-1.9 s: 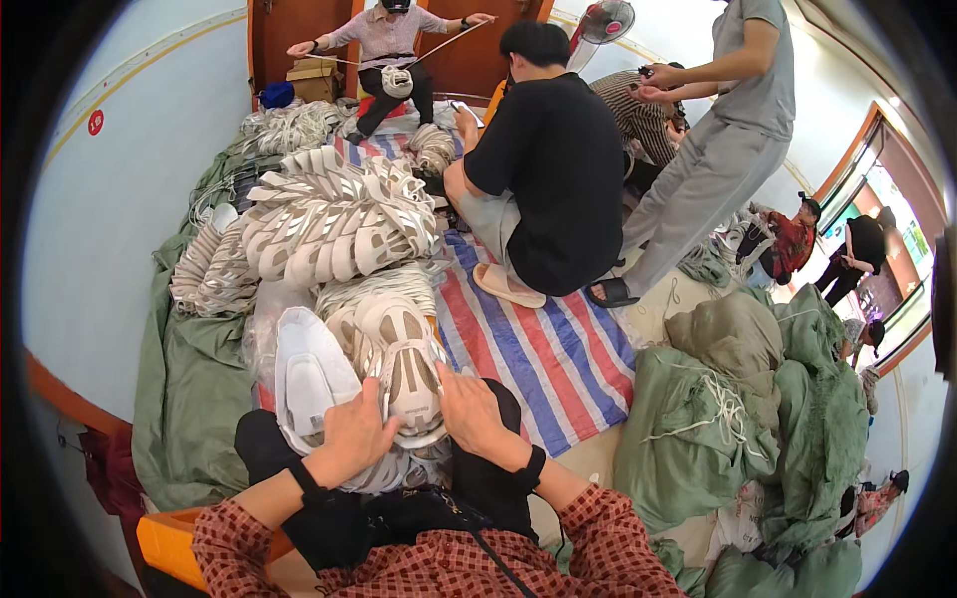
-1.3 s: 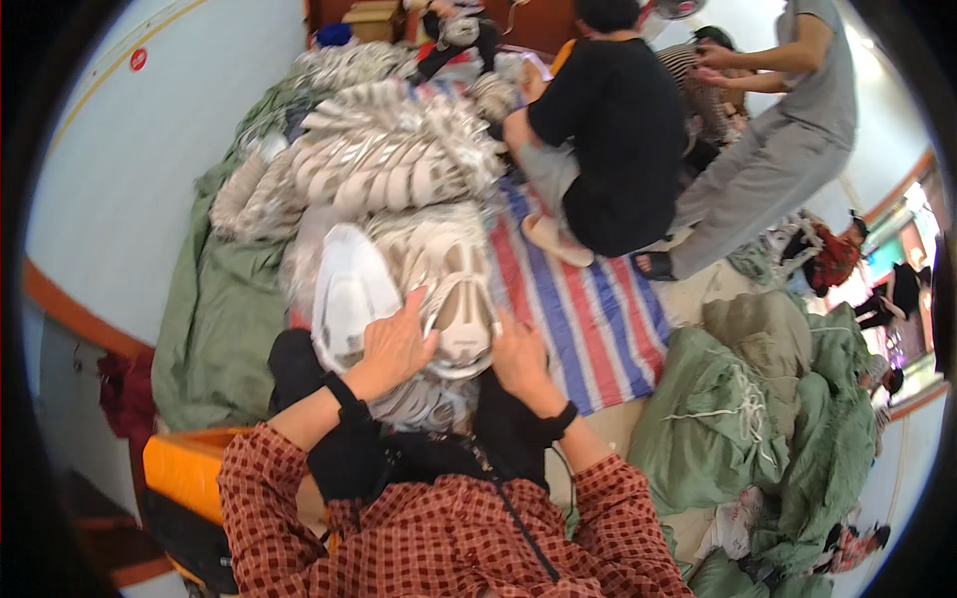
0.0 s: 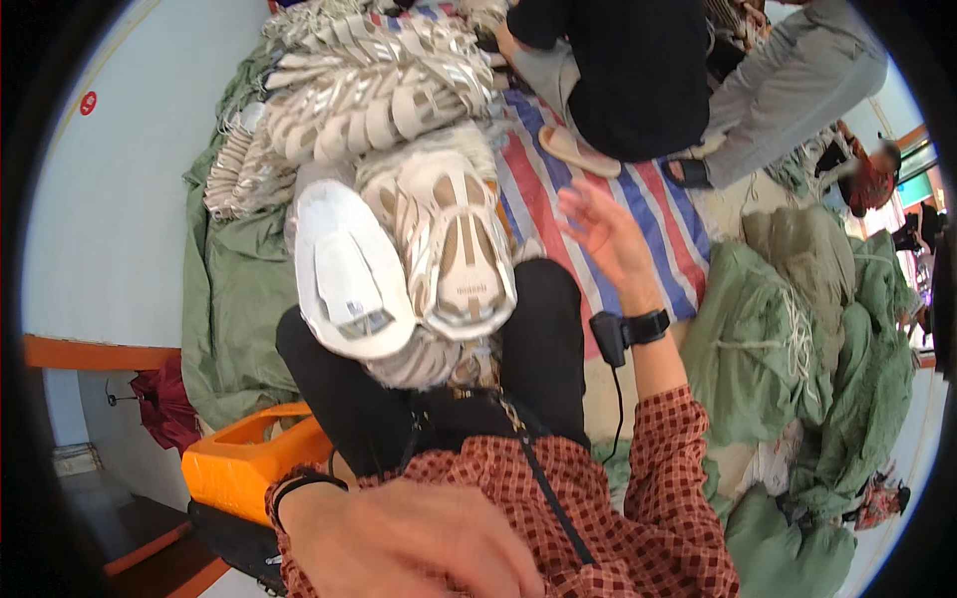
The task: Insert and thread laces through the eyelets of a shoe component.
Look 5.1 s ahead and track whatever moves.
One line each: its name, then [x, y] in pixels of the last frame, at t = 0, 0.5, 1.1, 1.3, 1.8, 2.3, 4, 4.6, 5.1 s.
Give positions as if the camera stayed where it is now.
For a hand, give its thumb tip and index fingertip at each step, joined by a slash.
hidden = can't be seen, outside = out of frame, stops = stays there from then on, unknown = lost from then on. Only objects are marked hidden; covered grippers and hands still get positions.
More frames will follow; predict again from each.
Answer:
white flat shoelace: hidden hidden hidden [483, 144] [709, 362] [544, 373] [530, 278] [336, 230] [456, 327]
left hand: outside [437, 320]/[408, 262] [434, 320]/[404, 270] [430, 318]/[402, 267] [498, 316]/[510, 305] [220, 520]/[244, 450] [161, 279]/[161, 278] unknown
right hand: [605, 193]/[579, 178] [487, 165]/[485, 161] [472, 172]/[473, 167] [495, 147]/[497, 145] [868, 391]/[852, 416] [750, 296]/[749, 275] [719, 295]/[720, 280] [731, 297]/[727, 287] [563, 244]/[557, 238]

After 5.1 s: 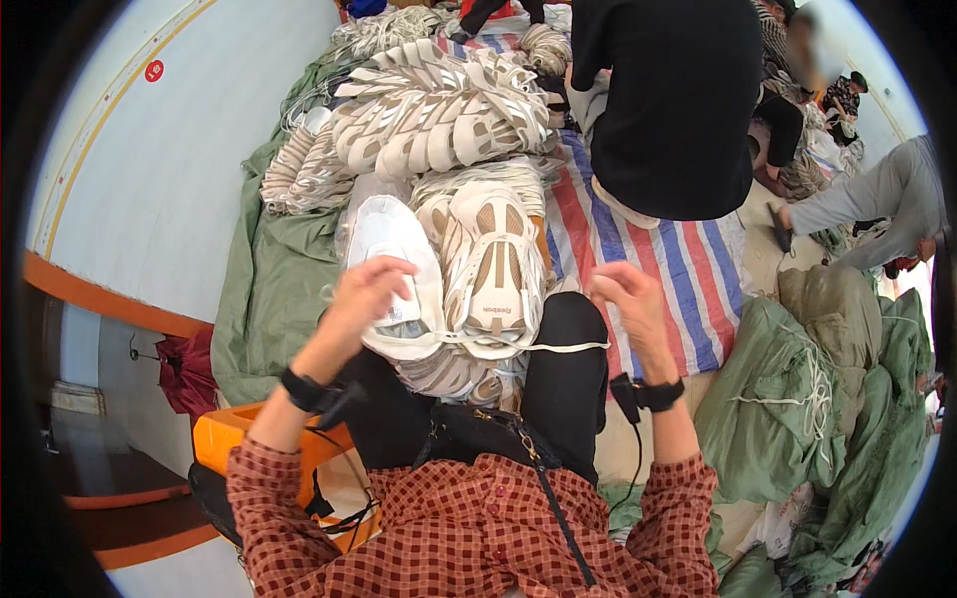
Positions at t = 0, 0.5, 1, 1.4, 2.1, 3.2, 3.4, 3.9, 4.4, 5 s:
beige and white shoe upper: [496, 269] [498, 271] [498, 274] [496, 280] [489, 271] [489, 269] [494, 273] [503, 274] [508, 274] [515, 276]
white flat shoelace: [486, 344] [468, 345] [473, 347] [491, 252] [494, 244] [488, 238] [496, 246] [497, 242] stops
left hand: [394, 277]/[406, 269] [480, 234]/[461, 207] [492, 245]/[492, 227] [487, 256]/[492, 231] [486, 248]/[487, 225] [486, 243]/[491, 223] [485, 245]/[491, 227] [486, 245]/[494, 225] [490, 245]/[499, 223] [494, 242]/[501, 221]
right hand: [596, 280]/[592, 274] [522, 253]/[523, 248] [513, 260]/[516, 259] [513, 263]/[515, 256] [512, 253]/[511, 243] [504, 251]/[506, 240] [515, 260]/[522, 249] [513, 249]/[521, 244] [519, 253]/[519, 233] [516, 253]/[511, 223]

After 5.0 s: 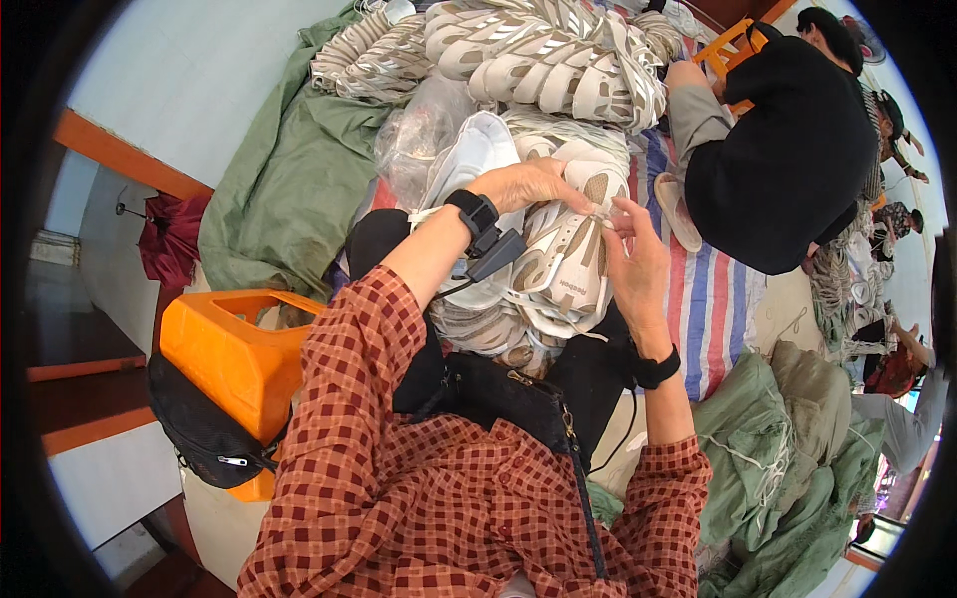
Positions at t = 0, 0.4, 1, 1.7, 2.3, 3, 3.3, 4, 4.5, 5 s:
beige and white shoe upper: [577, 247] [577, 247] [562, 237] [574, 227] [564, 234] stops
white flat shoelace: [601, 214] [603, 216] [610, 228] [609, 212] [617, 229] [563, 216] [609, 218] [587, 208] [573, 215] [513, 219]
left hand: [593, 213]/[597, 192] [582, 215]/[588, 187] [571, 213]/[565, 199] [560, 180]/[574, 169] [275, 53]/[284, 50] unknown
right hand: [609, 233]/[619, 203] [612, 253]/[628, 217] [654, 297]/[651, 274] [822, 386]/[828, 361] [775, 448]/[782, 440] [770, 504]/[777, 501] [717, 382]/[711, 368] [613, 217]/[609, 218] [608, 228]/[600, 232] [615, 242]/[611, 235]

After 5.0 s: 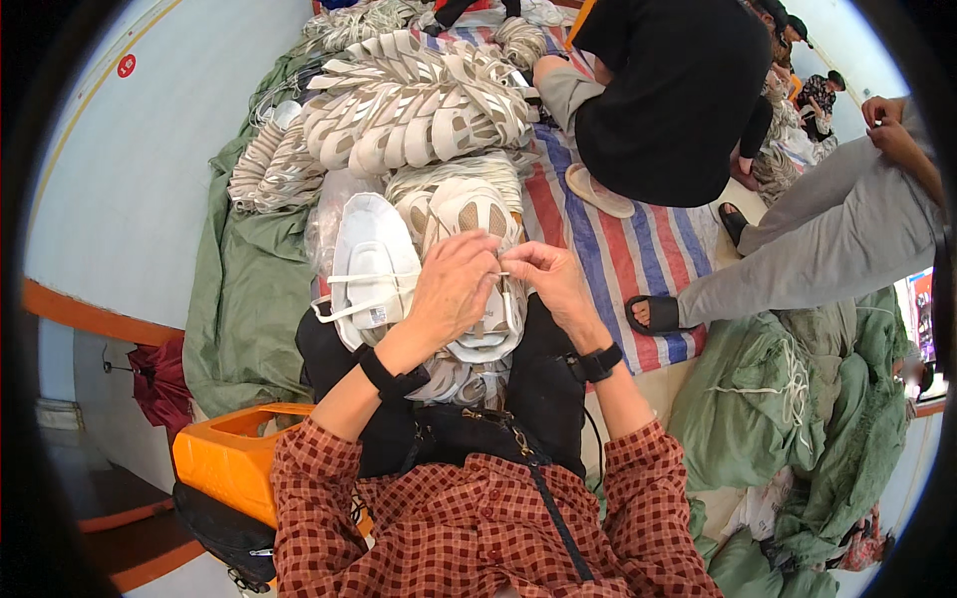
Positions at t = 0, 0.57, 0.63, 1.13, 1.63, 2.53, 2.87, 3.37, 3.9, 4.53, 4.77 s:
beige and white shoe upper: [478, 269] [477, 265] [481, 265] [474, 269] [477, 268] [480, 270] [474, 265] [476, 264] [481, 249] [473, 248] [473, 245]
white flat shoelace: [411, 277] [428, 269] [432, 266] [456, 251] [471, 240] [480, 239] [474, 240] [477, 240] [485, 233] [466, 242] [457, 240]
left hand: [489, 277]/[489, 269] [497, 296]/[500, 287] [496, 294]/[498, 287] [437, 268]/[438, 265] [457, 244]/[457, 241] [462, 281]/[458, 246] [449, 252]/[448, 234] [454, 250]/[449, 229] [458, 247]/[457, 231] [445, 244]/[447, 237] [445, 245]/[448, 242]
right hand: [513, 257]/[509, 252] [512, 243]/[509, 240] [504, 242]/[501, 231] [479, 250]/[481, 237] [492, 239]/[496, 239] [498, 295]/[485, 277] [487, 299]/[474, 264] [484, 301]/[475, 261] [485, 290]/[484, 260] [467, 294]/[468, 267] [465, 263]/[470, 252]

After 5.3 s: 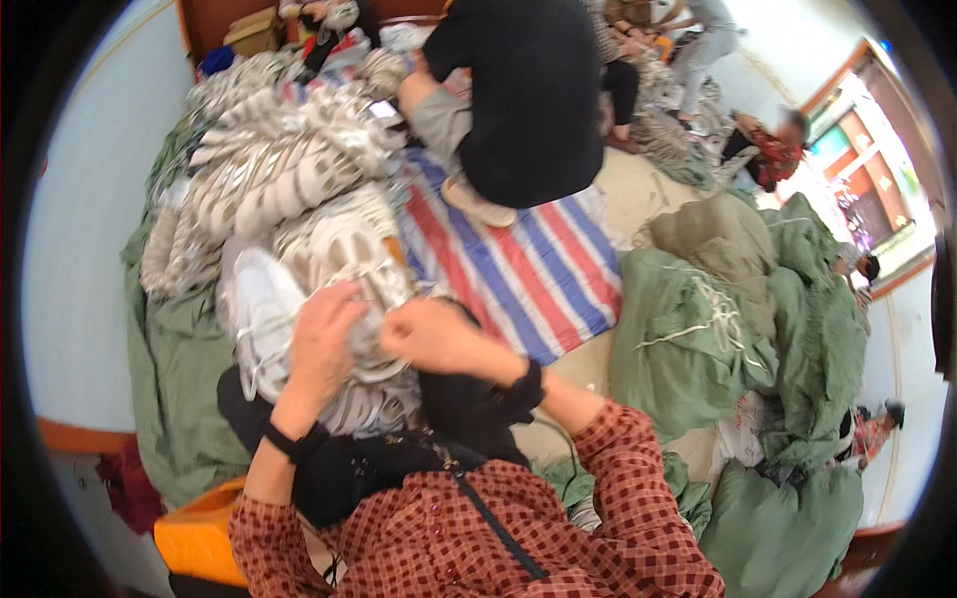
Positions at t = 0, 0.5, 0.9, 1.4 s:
left hand: [346, 324]/[362, 301] [364, 310]/[366, 291] [388, 307]/[389, 288] [390, 281]/[382, 281]
right hand: [385, 338]/[392, 344] [405, 310]/[404, 263] [402, 279]/[393, 254] [411, 286]/[394, 267]

